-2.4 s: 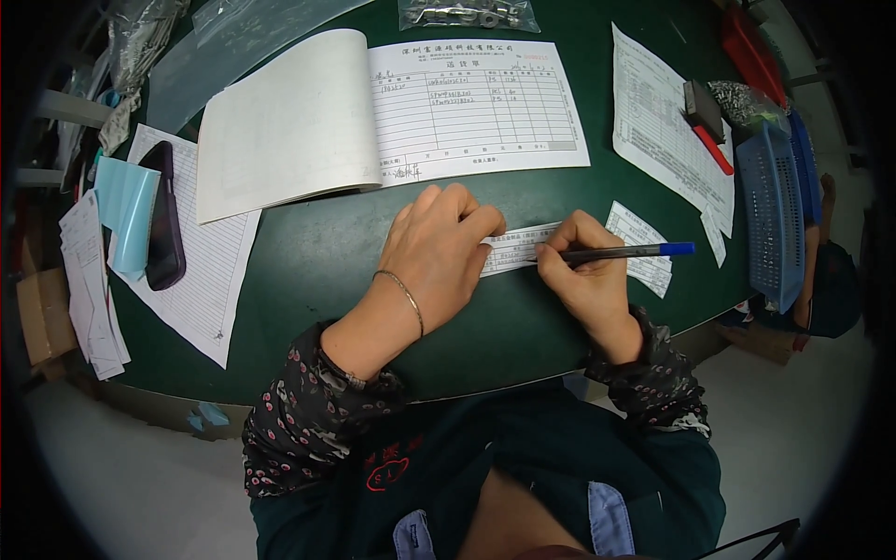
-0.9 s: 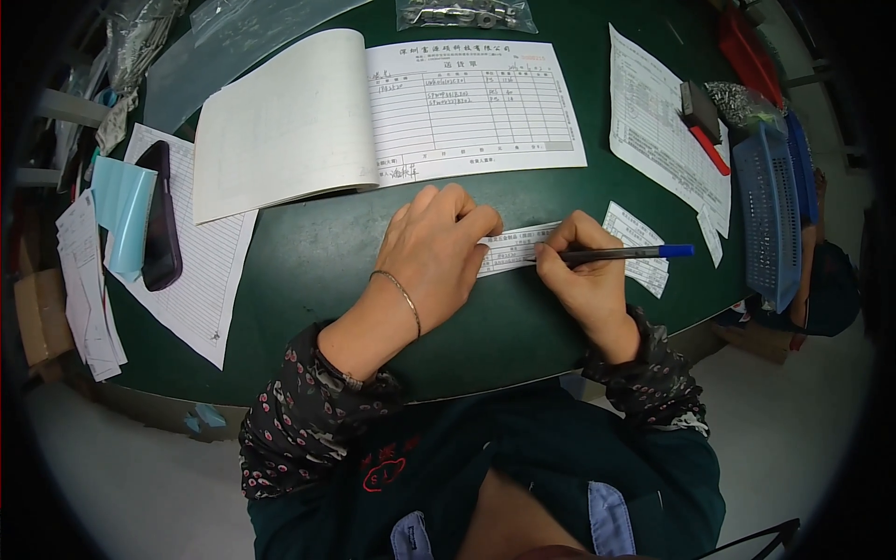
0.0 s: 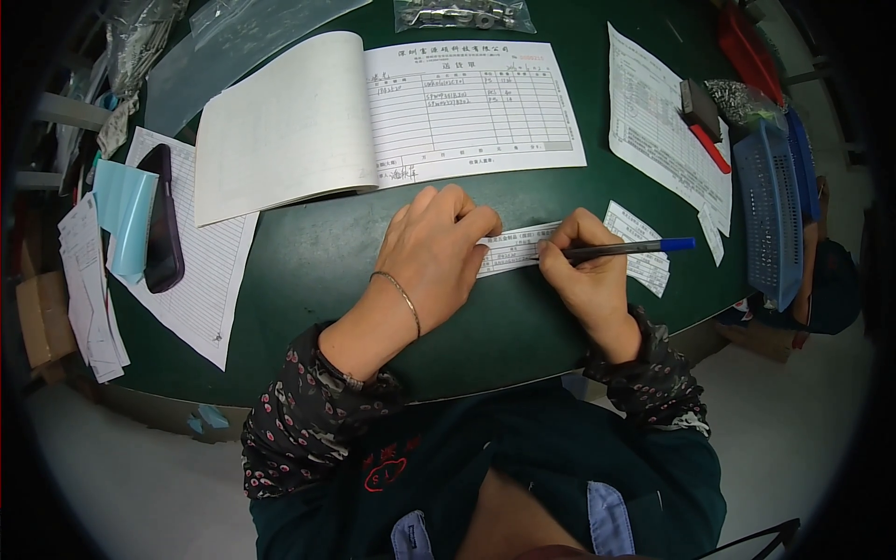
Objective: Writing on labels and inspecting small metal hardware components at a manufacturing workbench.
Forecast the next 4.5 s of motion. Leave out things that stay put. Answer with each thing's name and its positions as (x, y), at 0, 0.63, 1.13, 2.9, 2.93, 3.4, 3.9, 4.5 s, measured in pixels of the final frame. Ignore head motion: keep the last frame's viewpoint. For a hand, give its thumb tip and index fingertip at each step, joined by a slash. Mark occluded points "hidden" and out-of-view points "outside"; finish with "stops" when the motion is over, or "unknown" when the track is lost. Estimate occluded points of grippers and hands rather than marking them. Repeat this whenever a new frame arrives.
pen with blue cap: (616, 249) (632, 235) (645, 237) (636, 247) (636, 247) (637, 248) (638, 247) (639, 255)
left hand: (472, 250)/(491, 232) (472, 247)/(491, 230) (548, 359)/(571, 305) (545, 370)/(565, 292) (545, 370)/(565, 292) (546, 370)/(564, 293) (545, 369)/(564, 293) (545, 370)/(565, 301)
right hand: (539, 247)/(559, 257) (570, 227)/(585, 239) (582, 229)/(596, 240) (569, 238)/(586, 250) stops

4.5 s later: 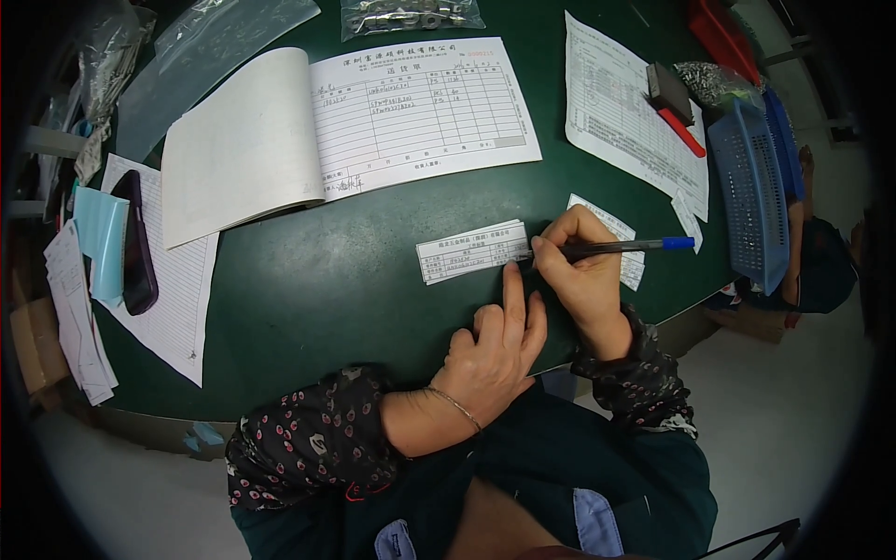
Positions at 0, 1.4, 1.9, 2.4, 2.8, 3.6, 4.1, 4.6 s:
pen with blue cap: (606, 248) (598, 247) (601, 246) (602, 246) (603, 245) (609, 246) (610, 245) (611, 273)
right hand: (532, 242)/(553, 253) (526, 243)/(546, 255) (528, 242)/(547, 254) (530, 243)/(550, 254) (529, 243)/(549, 254) (533, 243)/(554, 254) (536, 242)/(556, 253) (562, 218)/(572, 207)

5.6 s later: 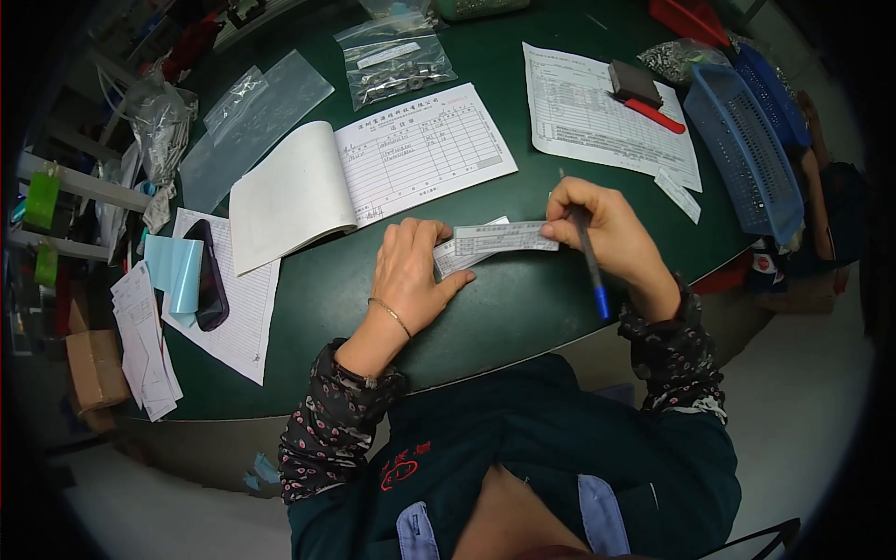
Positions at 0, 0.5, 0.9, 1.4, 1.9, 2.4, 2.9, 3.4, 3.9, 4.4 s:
pen with blue cap: (585, 246) (626, 205) (616, 231) (531, 276) (537, 262) stops
white paper label: (507, 238) (589, 188) (593, 196) stops
small stack of white labels: (459, 256) (469, 248) (424, 238) (389, 243) (402, 245) stops
small empty clear zip bag: (234, 98) (234, 98) (234, 98) (234, 98) (234, 98) (234, 98) (234, 98) (205, 96) (384, 28) (511, 110)
left hand: (461, 275)/(444, 237) (457, 270)/(442, 243) (411, 259)/(402, 233) (357, 269)/(350, 241) (433, 322)/(425, 300) (374, 384)/(357, 375) (264, 181)/(255, 152) (228, 128)/(224, 114) (483, 196)/(477, 142) (552, 221)/(519, 216)
right hand: (541, 241)/(555, 229) (614, 192)/(623, 185) (602, 214)/(609, 197) (566, 268)/(547, 239) (751, 539)/(748, 531) (753, 510)/(753, 506) (631, 485)/(600, 478) (647, 308)/(629, 270) (425, 206)/(430, 137) (590, 257)/(576, 221)

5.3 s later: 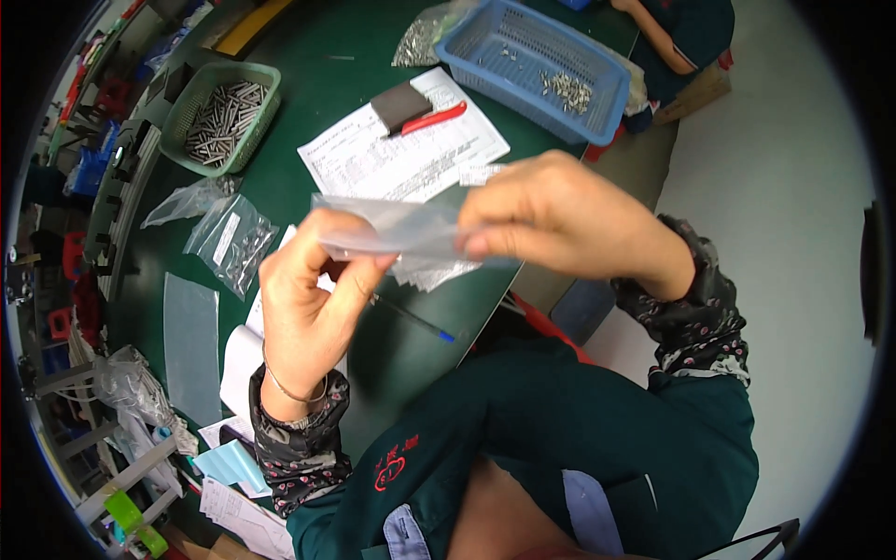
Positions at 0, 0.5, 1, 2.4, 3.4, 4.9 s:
small empty clear zip bag: (403, 235) (522, 81) (443, 125) (396, 48) (372, 126) (512, 90)
light blue plastic basket with small metal parts: (535, 70) (535, 70) (535, 70) (535, 70) (528, 81) (673, 39)
left hand: (397, 264)/(379, 249) (458, 137)/(458, 88) (372, 137)/(362, 145) (338, 47)/(327, 53) (317, 145)/(305, 153) (487, 73)/(482, 69)
right hand: (476, 259)/(476, 247) (538, 114)/(556, 117) (528, 93)/(526, 88) (488, 103)/(485, 101) (602, 121)/(598, 130) (748, 100)/(749, 87)

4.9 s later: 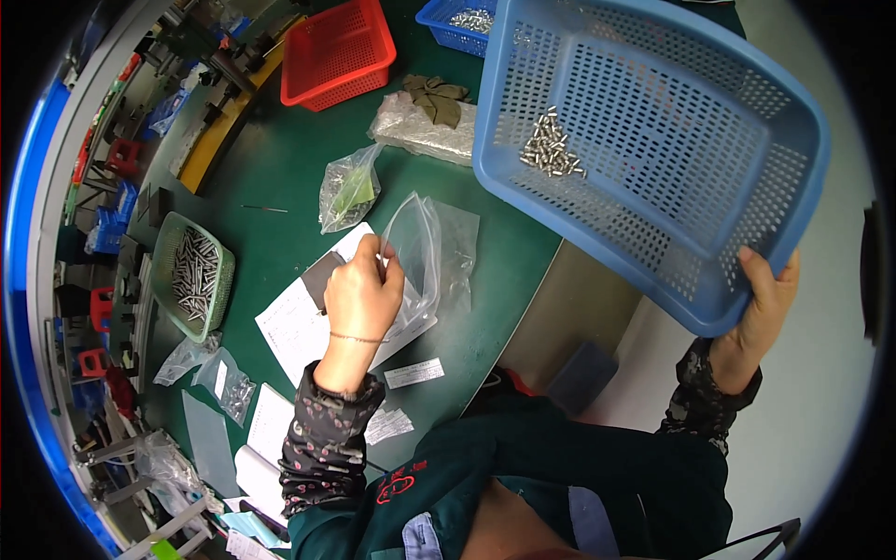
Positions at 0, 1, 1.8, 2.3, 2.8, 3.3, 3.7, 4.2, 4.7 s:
small empty clear zip bag: (427, 266) (379, 306) (254, 347) stops
light blue plastic basket with small metal parts: (647, 151) (594, 183) (526, 230) (524, 265) (443, 320) (440, 342) (358, 325) (318, 392) (402, 409)
left hand: (390, 262)/(384, 257) (312, 341)/(310, 341) (258, 388)/(252, 393) (390, 462)/(379, 450) (347, 499)/(335, 496) (494, 507)/(480, 502) (484, 479)/(474, 472) (441, 479)/(434, 471) (353, 539)/(345, 533)
right hand: (748, 250)/(757, 220) (682, 252)/(688, 223) (637, 288)/(637, 259) (632, 357)/(641, 326) (559, 435)/(566, 405) (595, 432)/(589, 396) (484, 453)/(482, 419) (424, 521)/(414, 496) (541, 495)/(542, 476)

